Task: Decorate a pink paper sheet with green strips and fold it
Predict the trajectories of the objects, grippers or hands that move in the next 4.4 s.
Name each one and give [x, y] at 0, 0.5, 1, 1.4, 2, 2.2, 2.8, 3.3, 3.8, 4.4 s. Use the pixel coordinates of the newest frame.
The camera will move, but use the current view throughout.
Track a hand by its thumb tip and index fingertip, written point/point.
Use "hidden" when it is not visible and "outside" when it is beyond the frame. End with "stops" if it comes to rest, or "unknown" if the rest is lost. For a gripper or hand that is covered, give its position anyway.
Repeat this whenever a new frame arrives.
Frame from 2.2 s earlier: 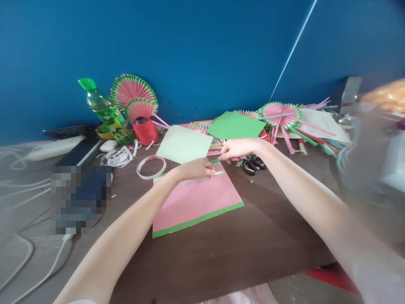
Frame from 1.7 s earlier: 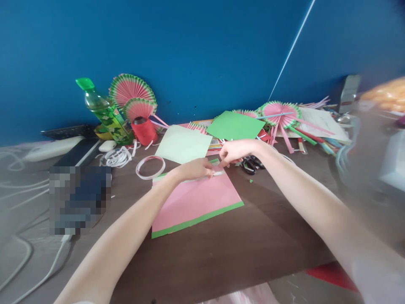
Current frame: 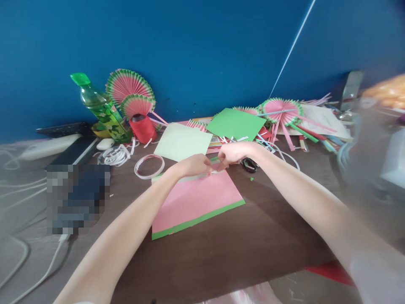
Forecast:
left hand: [211, 171]/[208, 177] [210, 172]/[208, 177] [212, 171]/[209, 176] [212, 171]/[209, 176] [211, 171]/[209, 177] [212, 171]/[209, 177] [211, 172]/[209, 177] [211, 173]/[210, 177] [212, 174]/[207, 177] [208, 174]/[200, 177]

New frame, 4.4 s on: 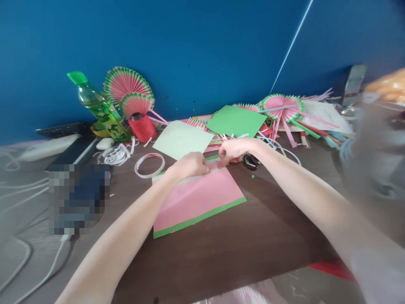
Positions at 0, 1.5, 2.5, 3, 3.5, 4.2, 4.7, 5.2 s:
white tape roll: [150, 165] [149, 165] [157, 146] [165, 144] [165, 137] [166, 137] [167, 136] [169, 139]
left hand: [208, 172]/[201, 175] [160, 164]/[153, 165] [153, 159]/[159, 154] [169, 152]/[176, 137] [176, 147]/[176, 135] [175, 144]/[180, 134] [175, 142]/[181, 136] [176, 140]/[174, 137]
right hand: [217, 172]/[229, 162] [227, 167]/[236, 159] [173, 144]/[165, 131] [184, 136]/[173, 124] [173, 141]/[168, 136] [180, 140]/[170, 133] [179, 137]/[182, 125] [181, 132]/[185, 134]

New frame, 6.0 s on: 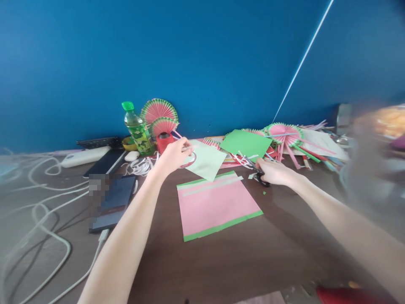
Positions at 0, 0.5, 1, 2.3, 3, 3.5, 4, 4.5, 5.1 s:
white tape roll: [187, 157] [186, 158] [183, 156] [192, 162] [182, 159] [181, 162] [193, 162] [193, 157] [188, 158]
black-handled scissors: [260, 173] [267, 164] [257, 147] [219, 149] [227, 147] [229, 155] [217, 145] [221, 146] [225, 157]
left hand: [193, 150]/[191, 151] [193, 152]/[190, 153] [189, 151]/[189, 152] [194, 161]/[203, 149] [180, 155]/[188, 148] [191, 154]/[189, 153] [201, 158]/[201, 152] [198, 154]/[200, 153] [194, 153]/[195, 150]
right hand: [265, 176]/[258, 170] [274, 169]/[263, 159] [251, 155]/[259, 150] [235, 154]/[215, 149] [231, 153]/[222, 145] [220, 162]/[216, 161] [205, 153]/[212, 147] [212, 149]/[215, 149] [224, 164]/[221, 168]

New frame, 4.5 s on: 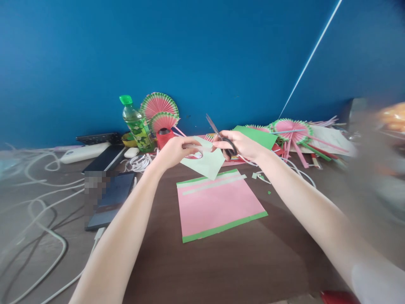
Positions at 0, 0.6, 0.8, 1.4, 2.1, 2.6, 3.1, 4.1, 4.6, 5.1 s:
white tape roll: [193, 154] [187, 154] [188, 154] [193, 156] [192, 157] [193, 157] [193, 157] [187, 152] [198, 152] [207, 150]
black-handled scissors: [223, 140] [227, 153] [227, 153] [225, 153] [225, 153] [225, 154] [226, 155] [252, 152] [243, 157] [253, 156]
left hand: [198, 150]/[201, 149] [194, 149]/[195, 146] [195, 147]/[196, 146] [200, 150]/[201, 146] [200, 152]/[202, 149] [200, 154]/[201, 150] [200, 155]/[201, 151] [192, 150]/[194, 147] [200, 144]/[201, 139] [209, 149]/[208, 147]
right hand: [213, 145]/[217, 145] [226, 162]/[223, 166] [227, 162]/[223, 166] [226, 161]/[221, 165] [226, 164]/[220, 165] [227, 165]/[222, 166] [228, 167]/[224, 167] [240, 161]/[246, 162] [244, 155]/[241, 147] [214, 138]/[211, 140]

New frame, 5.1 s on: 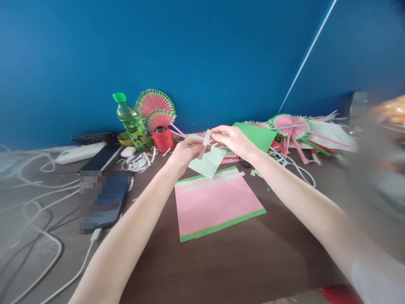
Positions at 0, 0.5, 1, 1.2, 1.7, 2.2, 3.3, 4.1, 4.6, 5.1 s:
white tape roll: [204, 148] [208, 151] [206, 149] [203, 151] [202, 148] [194, 144] [194, 143] [191, 147] [198, 150] [206, 153]
left hand: [206, 147]/[205, 144] [209, 145]/[206, 148] [205, 145]/[206, 147] [202, 145]/[204, 147] [206, 146]/[204, 143] [197, 142]/[197, 142] [199, 146]/[199, 139] [192, 142]/[185, 127] [200, 147]/[201, 133] [202, 145]/[209, 135]
right hand: [211, 135]/[208, 137] [206, 143]/[207, 144] [205, 143]/[206, 146] [205, 144]/[206, 146] [206, 143]/[205, 145] [203, 147]/[203, 150] [205, 141]/[206, 142] [200, 148]/[202, 150] [209, 133]/[211, 134] [217, 122]/[221, 127]

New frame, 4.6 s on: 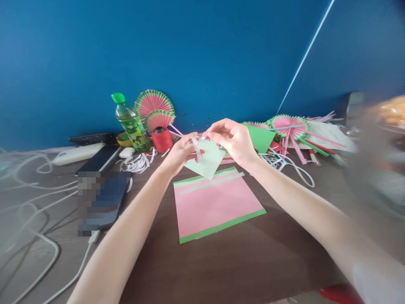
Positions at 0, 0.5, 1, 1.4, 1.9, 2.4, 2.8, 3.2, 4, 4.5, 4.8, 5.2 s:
white tape roll: [197, 150] [205, 153] [207, 154] [197, 149] [177, 147] [169, 169] stops
short piece of white tape: [202, 136] [210, 135] [213, 140] [205, 144] [202, 159] [199, 144] [199, 143] [198, 149] [200, 159] [199, 168] [200, 180] [200, 183]
left hand: [199, 147]/[200, 134] [201, 146]/[208, 135] [200, 144]/[203, 128] [200, 143]/[191, 122] [182, 144]/[183, 131] [185, 151]/[189, 158] [188, 159]/[189, 163] [190, 159]/[191, 164] [188, 165]/[189, 166] [186, 179]/[188, 180] [186, 185]/[190, 185] [188, 188]/[189, 188]
right hand: [208, 134]/[210, 135] [216, 122]/[220, 128] [222, 125]/[226, 133] [210, 141]/[217, 141] [220, 133]/[225, 132] [207, 135]/[210, 137] [205, 136]/[212, 141] [206, 139]/[212, 142] [206, 149]/[212, 152] [205, 159]/[217, 166] [207, 176]/[214, 178] [212, 183]/[214, 184]

